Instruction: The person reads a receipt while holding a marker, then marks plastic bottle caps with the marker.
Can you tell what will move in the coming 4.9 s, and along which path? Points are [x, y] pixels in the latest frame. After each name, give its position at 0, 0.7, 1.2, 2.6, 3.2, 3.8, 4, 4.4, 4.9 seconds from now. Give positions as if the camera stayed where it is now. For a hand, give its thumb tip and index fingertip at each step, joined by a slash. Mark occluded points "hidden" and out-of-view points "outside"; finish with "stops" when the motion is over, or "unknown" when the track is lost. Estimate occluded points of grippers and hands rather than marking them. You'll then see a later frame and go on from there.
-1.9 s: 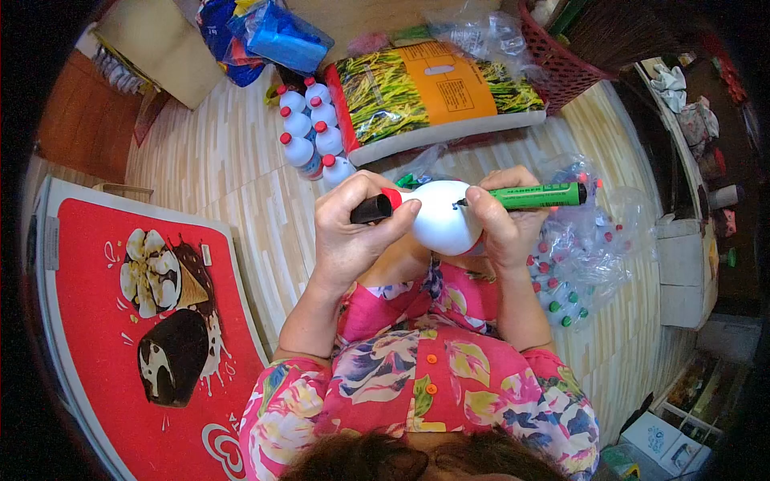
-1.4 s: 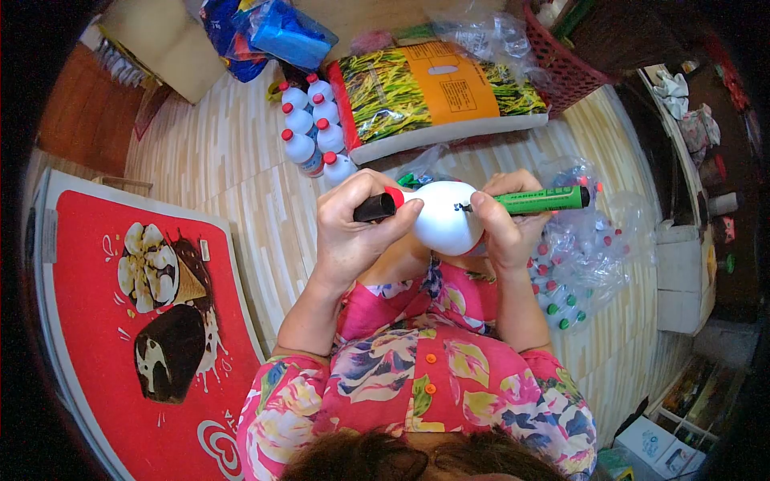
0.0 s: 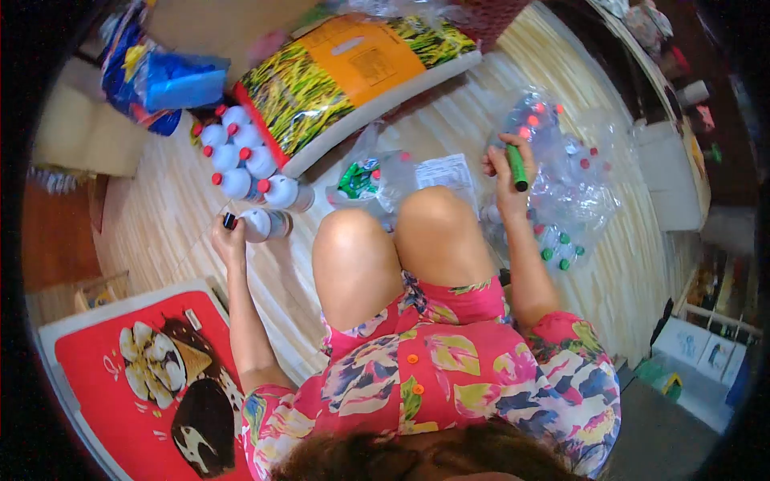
green marker: [516, 165] [467, 182] [465, 153] [503, 215] [488, 214] [485, 215] [475, 216] stops
black marker cap: [230, 221] [242, 234] [258, 237] [275, 277] [276, 271] [273, 259] [272, 262] [274, 269] [277, 272]
white paper receipt: [444, 176] [444, 176] [456, 165] [390, 219] [384, 216] [376, 219] [372, 222] [370, 230] [369, 237]
left hand: [240, 218]/[232, 223] [258, 230]/[243, 235] [276, 236]/[264, 236] [323, 260]/[305, 261] [320, 252]/[304, 247] [316, 233]/[302, 241] [314, 237]/[299, 247] [314, 244]/[302, 253] [321, 249]/[299, 274]
right hand: [492, 150]/[499, 139] [467, 185]/[473, 176] [467, 153]/[470, 144] [458, 219]/[492, 180] [445, 219]/[473, 182] [444, 223]/[468, 184] [434, 220]/[457, 186] [435, 218]/[458, 184] [429, 216]/[453, 184]

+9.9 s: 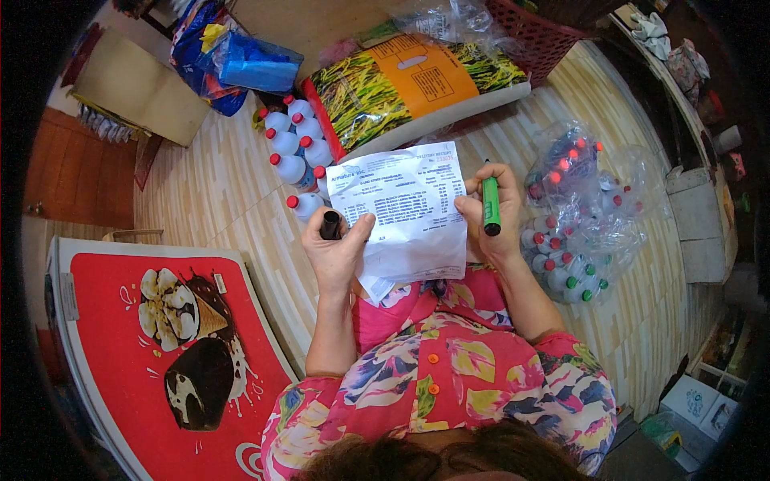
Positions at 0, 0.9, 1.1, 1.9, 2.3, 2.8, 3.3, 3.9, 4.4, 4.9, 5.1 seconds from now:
green marker: [491, 201] [489, 201] [490, 200] [493, 191] [538, 157] [508, 189] [513, 199] [496, 205] [494, 221] stops
black marker cap: [330, 225] [328, 225] [327, 224] [328, 212] [345, 213] [321, 241] [348, 237] [374, 185] [426, 184] [431, 182] [433, 181]
white paper receipt: [402, 214] [400, 216] [401, 218] [425, 184] [516, 156] [513, 196] [507, 205] [489, 187] [474, 192] stops
left hand: [368, 215]/[345, 232] [367, 215]/[344, 233] [366, 214]/[342, 233] [362, 198]/[351, 195] [330, 207]/[364, 202] [309, 239]/[324, 230] [377, 228]/[359, 226] [392, 193]/[384, 188] [423, 194]/[427, 182] [428, 189]/[427, 181] [430, 188]/[429, 180]
right hand: [457, 202]/[477, 175] [456, 200]/[475, 175] [458, 199]/[475, 173] [466, 188]/[485, 163] [540, 155]/[545, 143] [513, 187]/[515, 177] [517, 200]/[518, 191] [495, 205]/[500, 195] [486, 226]/[491, 217] [486, 230]/[490, 220] [488, 225]/[492, 213]

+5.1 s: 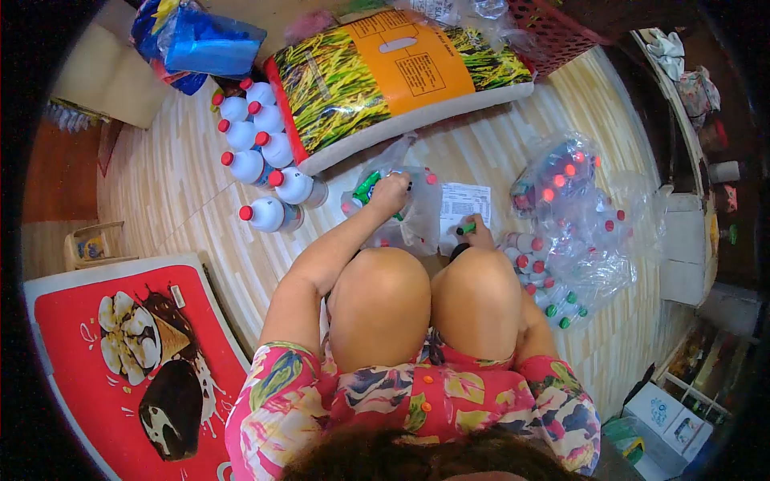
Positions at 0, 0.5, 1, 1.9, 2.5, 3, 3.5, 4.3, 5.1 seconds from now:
green marker: [467, 227] [526, 172] [507, 271] [509, 274] [511, 273] [508, 269] [511, 264] [514, 264] [513, 238]
black marker cap: [408, 185] [298, 213] [369, 313] [375, 313] [375, 309] [377, 304] [379, 298] [380, 297] [272, 233]
small white bottle with red cap: hidden [381, 207] [429, 281] [437, 285] [435, 282] [436, 277] [438, 272] [438, 270] [297, 224]
left hand: [403, 192]/[403, 183] [344, 215]/[317, 220] [411, 299]/[381, 311] [421, 305]/[390, 315] [420, 302]/[388, 312] unknown
right hand: [463, 232]/[468, 219] [520, 165]/[499, 153] [463, 282]/[476, 258] [460, 275]/[473, 267] [463, 271]/[477, 265] [461, 269]/[475, 263] [466, 263]/[479, 259] [469, 258]/[486, 255] [486, 224]/[492, 194]

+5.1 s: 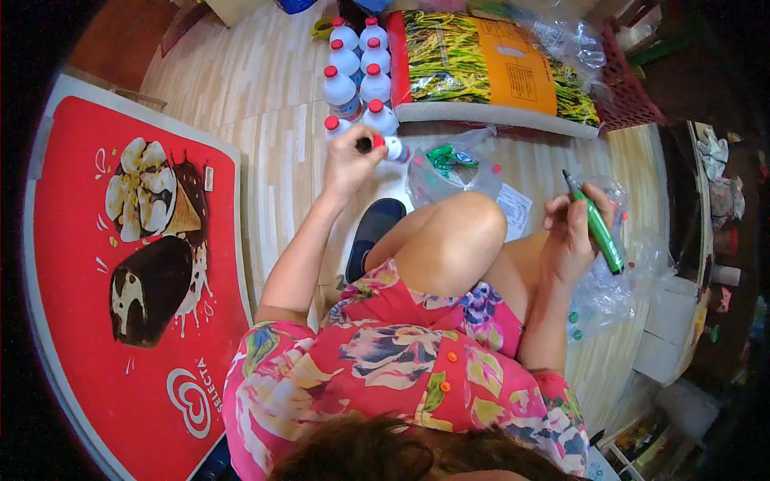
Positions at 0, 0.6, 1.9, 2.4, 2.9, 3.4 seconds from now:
green marker: [593, 221] [613, 246] [611, 232] [616, 237] [603, 247] [595, 252]
black marker cap: [363, 146] [388, 159] [468, 141] [485, 206] [492, 230] [490, 234]
small white bottle with red cap: [392, 148] [393, 166] stops
small white bottle with red cap: hidden hidden [476, 157] [553, 224] [549, 232] [546, 233]
left hand: [384, 150]/[371, 150] [389, 162]/[386, 157] [474, 149]/[468, 138] [525, 218]/[501, 212] [530, 240]/[507, 235] [527, 244]/[504, 240]
right hand: [580, 201]/[587, 184] [603, 228]/[608, 216] [603, 218]/[599, 201] [592, 219]/[602, 197] [570, 234]/[579, 232] [561, 237]/[570, 238]

